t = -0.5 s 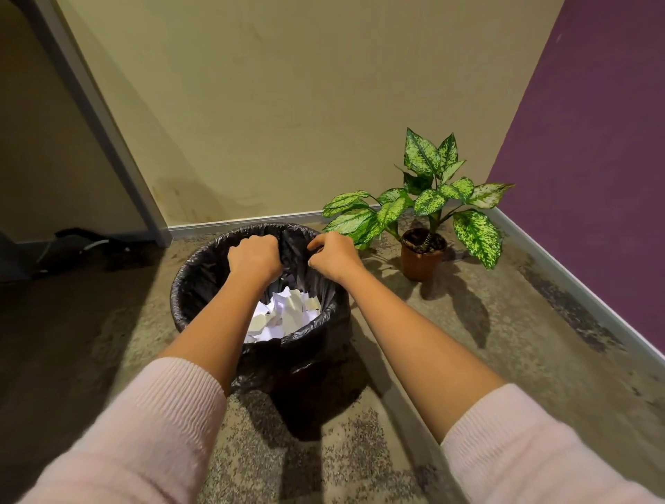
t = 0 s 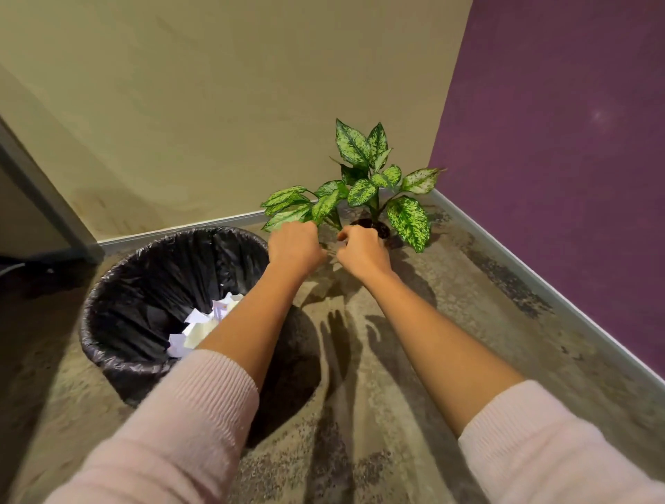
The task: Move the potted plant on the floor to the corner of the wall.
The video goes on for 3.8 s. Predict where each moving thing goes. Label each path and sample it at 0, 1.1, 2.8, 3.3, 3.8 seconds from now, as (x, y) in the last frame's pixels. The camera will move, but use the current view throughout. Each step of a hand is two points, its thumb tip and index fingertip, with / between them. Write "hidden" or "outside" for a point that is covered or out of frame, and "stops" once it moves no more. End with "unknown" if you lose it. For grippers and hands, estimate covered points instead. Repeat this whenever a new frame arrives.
left hand: (318, 247)/(309, 238) (375, 285)/(355, 264) unknown
right hand: (344, 251)/(339, 239) (404, 277)/(415, 265) (411, 238)/(410, 244) (390, 221)/(389, 230) (390, 221)/(386, 233)

